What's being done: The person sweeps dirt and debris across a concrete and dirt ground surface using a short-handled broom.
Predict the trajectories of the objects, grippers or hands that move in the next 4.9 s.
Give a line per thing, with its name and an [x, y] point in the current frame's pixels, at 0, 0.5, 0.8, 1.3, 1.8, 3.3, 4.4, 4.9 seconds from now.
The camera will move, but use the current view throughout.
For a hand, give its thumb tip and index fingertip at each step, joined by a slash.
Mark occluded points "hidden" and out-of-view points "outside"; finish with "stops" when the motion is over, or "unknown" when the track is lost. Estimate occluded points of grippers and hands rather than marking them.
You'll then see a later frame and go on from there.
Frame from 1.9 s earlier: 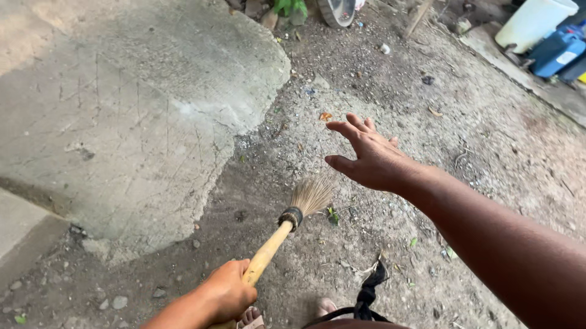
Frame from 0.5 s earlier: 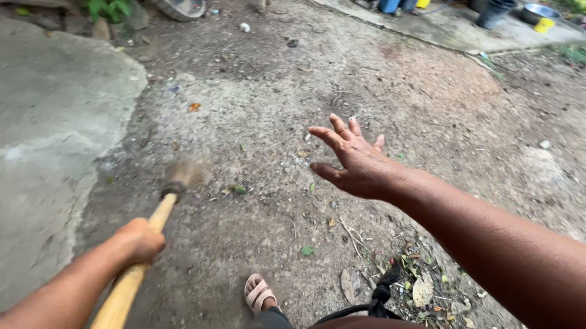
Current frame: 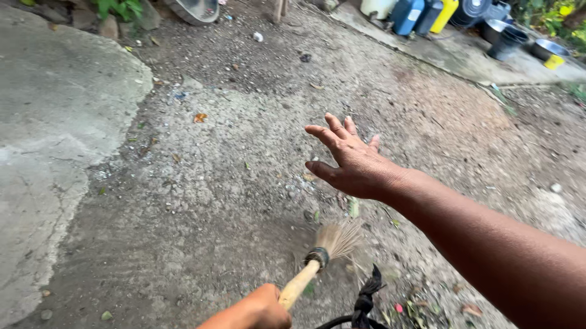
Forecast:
short broom with wooden handle: [300, 281] [156, 199] [238, 222] [171, 187] [146, 197] [215, 148] [136, 116] [158, 69]
left hand: [268, 320]/[265, 314] [165, 232]/[154, 228] [232, 250]/[222, 244] [178, 224]/[171, 224] [134, 228]/[127, 226] [204, 171]/[202, 167] [132, 137]/[128, 137] [151, 91]/[151, 93]
right hand: [308, 171]/[308, 131] [277, 140]/[271, 106] [295, 115]/[286, 85] [238, 98]/[224, 70] [164, 69]/[155, 43] [246, 62]/[251, 38] [204, 22]/[205, 3] [187, 1]/outside

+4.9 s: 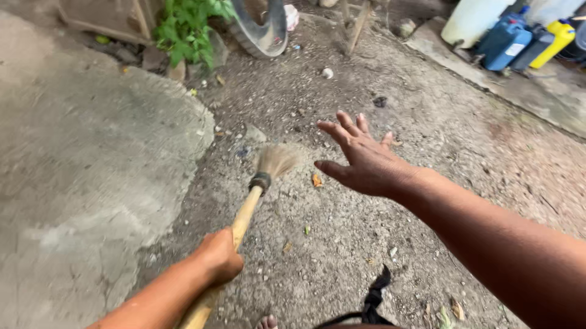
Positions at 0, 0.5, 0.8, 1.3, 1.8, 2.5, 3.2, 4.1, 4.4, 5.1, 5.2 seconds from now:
short broom with wooden handle: [244, 217] [306, 264] [230, 246] outside outside [323, 283] [291, 193] [213, 126] [229, 131] [191, 74] [193, 75]
left hand: [235, 263]/[233, 252] [284, 311]/[285, 302] [227, 286]/[219, 280] outside outside outside/[303, 316] [272, 226]/[272, 221] [210, 153]/[208, 152] [234, 148]/[227, 150] [198, 91]/[188, 93] [203, 91]/[192, 91]
right hand: [316, 167]/[319, 126] [358, 190]/[363, 148] [403, 245]/[403, 193] [469, 311]/[462, 248] outside/[426, 266] [444, 266]/[444, 209] [337, 117]/[339, 80] [326, 76]/[324, 47] [348, 54]/[345, 29] [334, 20]/[329, 0] [333, 17]/outside

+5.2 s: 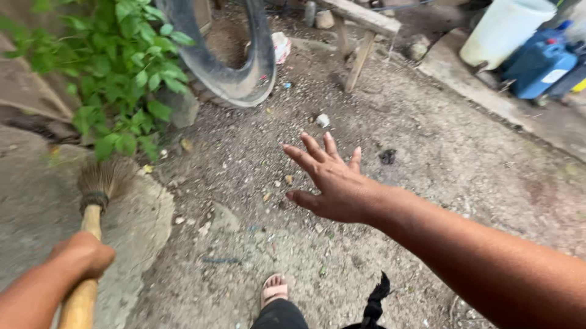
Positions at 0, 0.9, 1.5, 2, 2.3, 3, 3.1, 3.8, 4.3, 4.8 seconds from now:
short broom with wooden handle: [91, 224] [193, 188] [252, 232] [247, 163] [278, 206] [364, 304] [367, 317] outside outside outside
left hand: [103, 252]/[90, 248] [172, 220]/[172, 216] [220, 259]/[225, 252] [243, 183]/[237, 183] [258, 225]/[254, 223] outside/[337, 316] outside outside outside outside
right hand: [290, 194]/[288, 144] [309, 112]/[314, 76] [323, 118]/[331, 83] [369, 140]/[383, 105] [399, 165]/[412, 127] [516, 322]/[530, 262] [501, 323]/[514, 261] outside outside outside

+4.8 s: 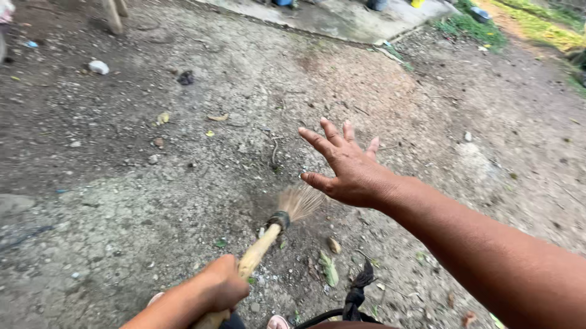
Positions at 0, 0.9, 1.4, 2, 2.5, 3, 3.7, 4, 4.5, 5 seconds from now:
short broom with wooden handle: [259, 249] [183, 179] [129, 135] [105, 71] [206, 91] [103, 46] [104, 7] [155, 31] [136, 13] [200, 66]
left hand: [236, 286]/[237, 280] [162, 204]/[163, 204] [120, 155]/[120, 157] [110, 91]/[101, 93] [188, 105]/[189, 108] [109, 63]/[103, 67] [103, 21]/[99, 24] [138, 39]/[139, 41] [125, 25]/[125, 29] [179, 74]/[183, 79]
right hand: [303, 180]/[301, 132] [206, 87]/[203, 50] [173, 38]/[170, 6] [205, 1]/outside outside outside outside outside outside [243, 4]/outside

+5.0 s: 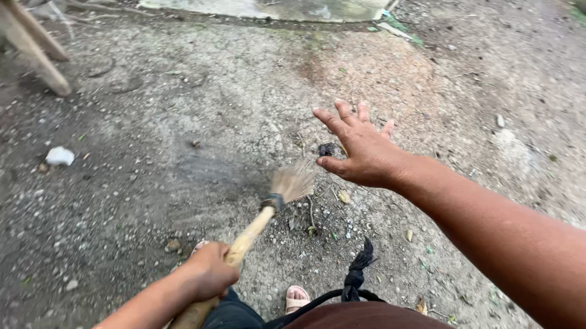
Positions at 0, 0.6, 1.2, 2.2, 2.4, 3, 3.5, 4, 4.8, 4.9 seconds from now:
short broom with wooden handle: [249, 236] [29, 252] outside outside outside outside [35, 84] [63, 32] [163, 63] [173, 77]
left hand: [231, 275]/[233, 268] [36, 293]/[39, 286] outside outside outside outside [7, 105]/[15, 109] [103, 73]/[104, 73] [152, 82]/[153, 80] [157, 90]/[158, 89]
right hand: [319, 165]/[313, 111] [203, 163]/[183, 109] outside outside outside outside [76, 3]/outside [201, 28]/outside [223, 19]/outside [223, 18]/outside

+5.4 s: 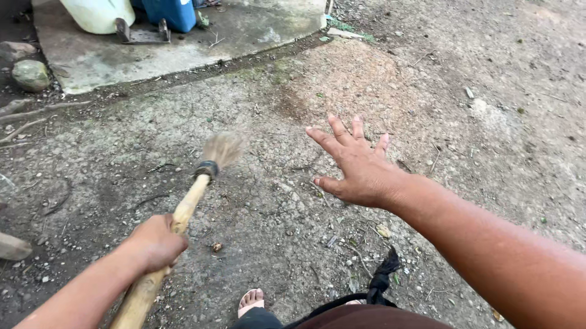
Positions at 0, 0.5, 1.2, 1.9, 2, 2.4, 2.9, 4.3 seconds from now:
short broom with wooden handle: [187, 207] [322, 256] [264, 319] [275, 290] [279, 286] [451, 285] outside [428, 182]
left hand: [184, 243]/[179, 237] [320, 296]/[312, 287] outside outside/[272, 326] [292, 316]/[281, 315] [456, 320]/[442, 313] outside [425, 208]/[416, 207]
right hand: [317, 183]/[309, 128] [418, 198]/[402, 146] [447, 228]/[430, 170] [516, 250]/[503, 187] [542, 253]/[529, 191] outside outside [519, 129]/[511, 82]

